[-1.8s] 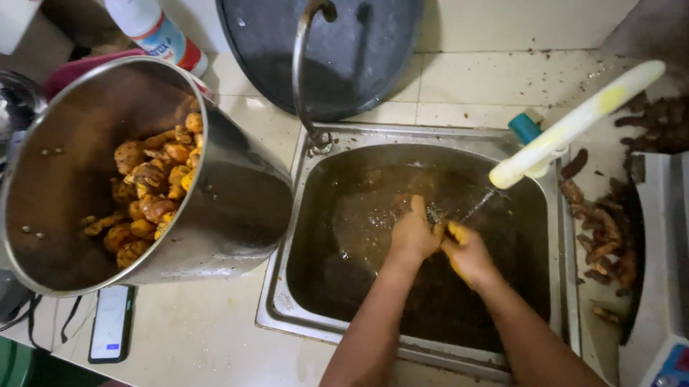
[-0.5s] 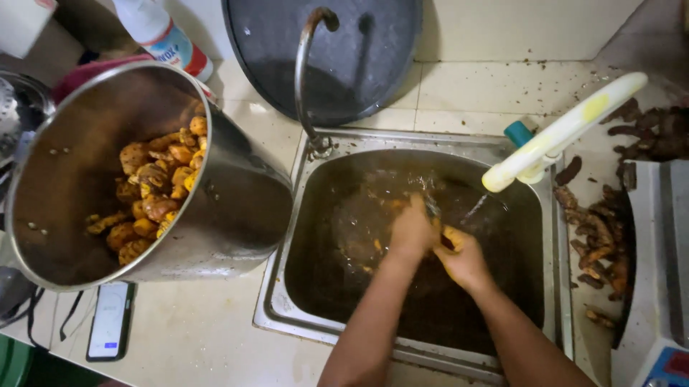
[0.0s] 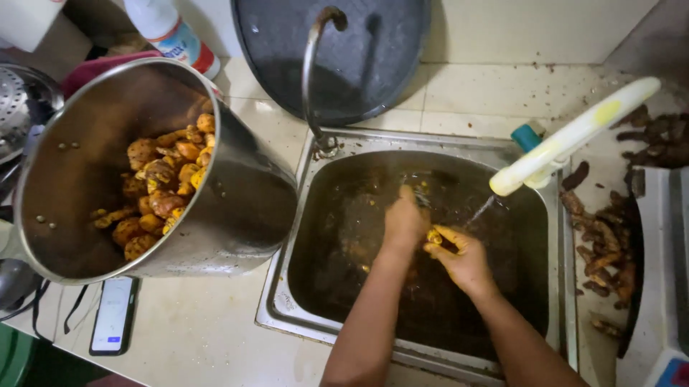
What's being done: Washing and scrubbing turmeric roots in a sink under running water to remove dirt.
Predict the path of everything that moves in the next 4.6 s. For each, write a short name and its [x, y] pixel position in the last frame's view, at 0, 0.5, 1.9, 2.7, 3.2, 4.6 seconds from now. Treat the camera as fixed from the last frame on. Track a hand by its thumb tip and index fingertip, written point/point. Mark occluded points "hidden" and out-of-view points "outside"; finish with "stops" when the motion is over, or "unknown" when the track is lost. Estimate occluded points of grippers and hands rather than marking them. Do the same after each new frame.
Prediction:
steel wool scrubber: [420, 200] [421, 213] [440, 216] [421, 200] [423, 191] [441, 216]
knobby yellow turmeric root: [436, 238] [447, 232] [460, 233] [453, 224] [433, 243] [450, 252]
left hand: [423, 209]/[410, 200] [438, 216]/[426, 205] [448, 225]/[436, 209] [433, 206]/[415, 188] [429, 205]/[414, 195] [446, 228]/[430, 214]
right hand: [430, 246]/[436, 227] [439, 240]/[446, 223] [447, 236]/[452, 220] [448, 229]/[456, 213] [432, 244]/[430, 228] [449, 236]/[441, 230]

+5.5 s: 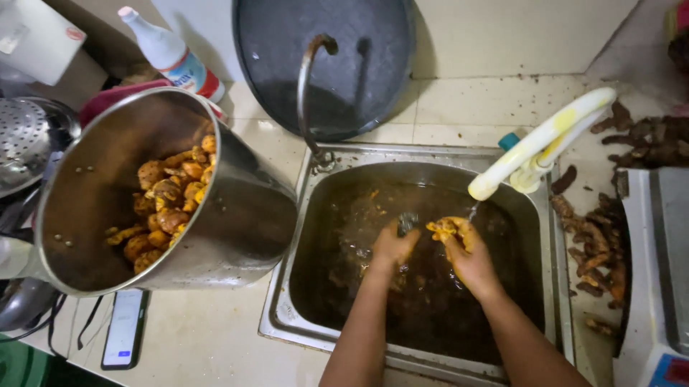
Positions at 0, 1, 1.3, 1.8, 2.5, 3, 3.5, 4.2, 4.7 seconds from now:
steel wool scrubber: [407, 224] [413, 204] [390, 238] [434, 231] [419, 213] [409, 198] hidden hidden hidden
knobby yellow turmeric root: [442, 229] [430, 236] [452, 225] [460, 225] [449, 235] [441, 232] [435, 243] [462, 223] [457, 236]
left hand: [419, 232]/[407, 229] [418, 204]/[409, 213] [400, 252]/[385, 236] [440, 239]/[434, 217] [432, 221]/[422, 197] [421, 200]/[407, 194] [439, 187]/[426, 188] [469, 181]/[449, 177] [461, 199]/[448, 189]
right hand: [447, 237]/[444, 222] [430, 243]/[426, 226] [457, 231]/[456, 211] [453, 226]/[458, 203] [457, 223]/[450, 215] [447, 230]/[441, 217] [437, 241]/[431, 230] [463, 227]/[458, 215] [455, 233]/[455, 223]

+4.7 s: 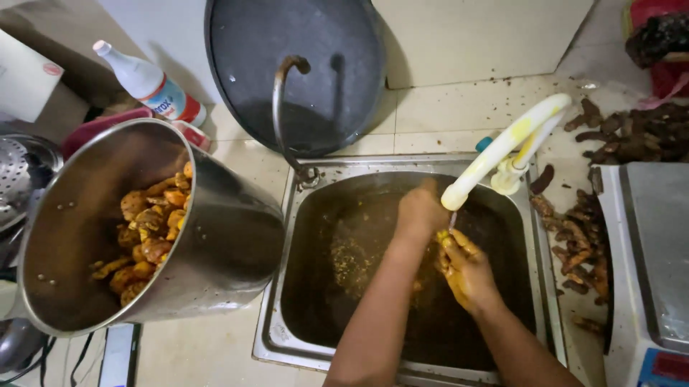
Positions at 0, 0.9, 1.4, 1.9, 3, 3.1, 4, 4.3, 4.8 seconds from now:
knobby yellow turmeric root: [444, 246] [437, 240] [441, 251] [438, 231] [119, 257] stops
handful of small turmeric roots: hidden hidden hidden hidden hidden [437, 291] [438, 307] [438, 312] [430, 303]
left hand: [448, 207]/[434, 198] [403, 257]/[386, 232] [438, 213]/[423, 207] [404, 217]/[400, 213] [366, 257]/[372, 248] [389, 262]/[392, 248] [405, 276]/[404, 263] [429, 280]/[418, 283] [418, 268]/[409, 277]
right hand: [445, 241]/[444, 231] [432, 246]/[442, 230] [439, 248]/[440, 239] [443, 241]/[452, 228] [422, 260]/[426, 263] [420, 268]/[430, 285] [443, 258]/[460, 264] [426, 293]/[439, 308] [430, 262]/[432, 289]

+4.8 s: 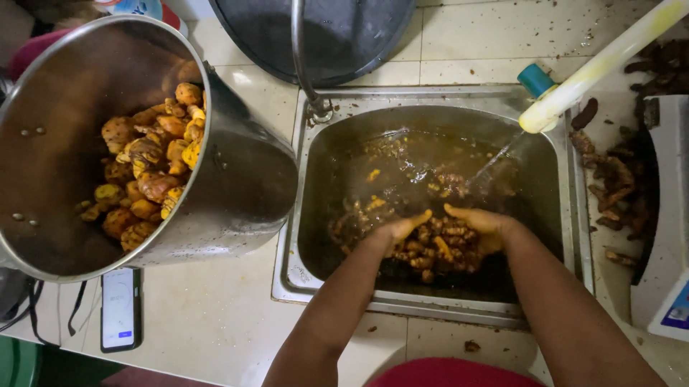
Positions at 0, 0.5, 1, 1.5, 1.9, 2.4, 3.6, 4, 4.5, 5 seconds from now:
handful of small turmeric roots: [439, 245] [433, 221] [433, 215] [427, 202] hidden hidden [431, 199] hidden hidden hidden
left hand: [432, 210]/[415, 221] [417, 200]/[428, 202] [416, 193]/[412, 192] [414, 216]/[406, 206] [391, 119]/[385, 127] [421, 136]/[415, 136] [428, 180]/[411, 180] [382, 242]/[376, 199] [410, 209]/[398, 194] [411, 218]/[422, 218]
right hand: [443, 204]/[442, 231] [448, 201]/[437, 206] [451, 195]/[436, 203] [455, 175]/[454, 163] [426, 240]/[420, 224] [410, 222]/[423, 214] [455, 175]/[445, 185] [439, 195]/[450, 159] [422, 224]/[419, 223] [452, 218]/[447, 211]

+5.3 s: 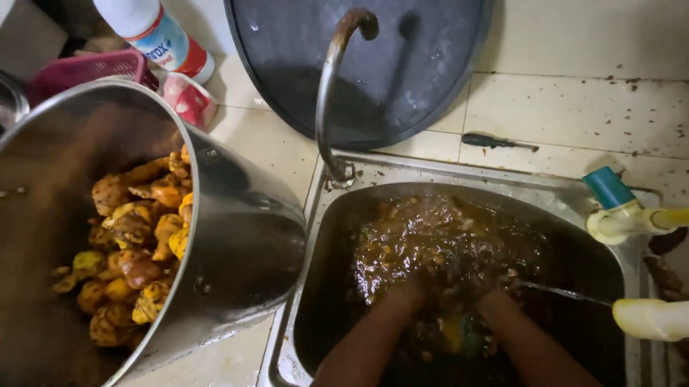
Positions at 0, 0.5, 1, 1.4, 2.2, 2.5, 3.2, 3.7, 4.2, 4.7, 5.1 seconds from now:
bent metal wire: hidden hidden hidden hidden [380, 280] [450, 187] [518, 104] [507, 133] stops
green scrub brush with yellow bristles: [461, 328] hidden hidden hidden hidden hidden hidden [530, 239] [584, 131] stops
handful of small turmeric roots: hidden hidden hidden hidden hidden hidden hidden hidden hidden [459, 343] [448, 316]
left hand: [415, 262]/[426, 259] [392, 303]/[403, 274] [432, 315]/[428, 311] [420, 325]/[426, 320] [370, 283]/[378, 274] [409, 188]/[412, 189] [430, 126]/[428, 115] [432, 227]/[425, 211] [456, 308]/[439, 271] [465, 346]/[477, 326] [440, 281]/[441, 295]
right hand: [465, 270]/[463, 262] [466, 310]/[449, 293] [459, 327]/[460, 275] [468, 348]/[470, 339] [422, 286]/[406, 270] [430, 277]/[439, 283] [495, 252]/[499, 265] [519, 238]/[518, 225] [529, 218]/[524, 210] [490, 336]/[475, 317] [503, 299]/[503, 282]

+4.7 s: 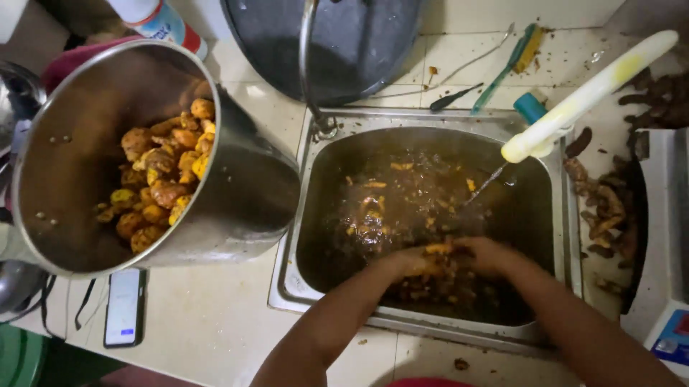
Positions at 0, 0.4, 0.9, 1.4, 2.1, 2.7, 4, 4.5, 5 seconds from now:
steel wool scrubber: hidden [461, 236] hidden hidden hidden [429, 212] hidden hidden hidden
handful of small turmeric roots: [438, 269] [424, 240] [426, 227] [428, 215] [424, 230] [419, 245] hidden hidden hidden
left hand: [442, 268]/[452, 254] [415, 211]/[419, 229] [377, 176]/[368, 187] [434, 192]/[427, 179] [386, 182]/[384, 173] [433, 219]/[423, 217] [356, 203]/[349, 186] [356, 205]/[351, 194] [359, 200]/[355, 192]
right hand: [462, 259]/[450, 247] [464, 213]/[466, 205] [457, 186]/[460, 186] [434, 196]/[431, 195] [455, 198]/[456, 185] [417, 219]/[424, 210] [371, 275]/[365, 262] [404, 222]/[407, 214] [446, 259]/[428, 215]

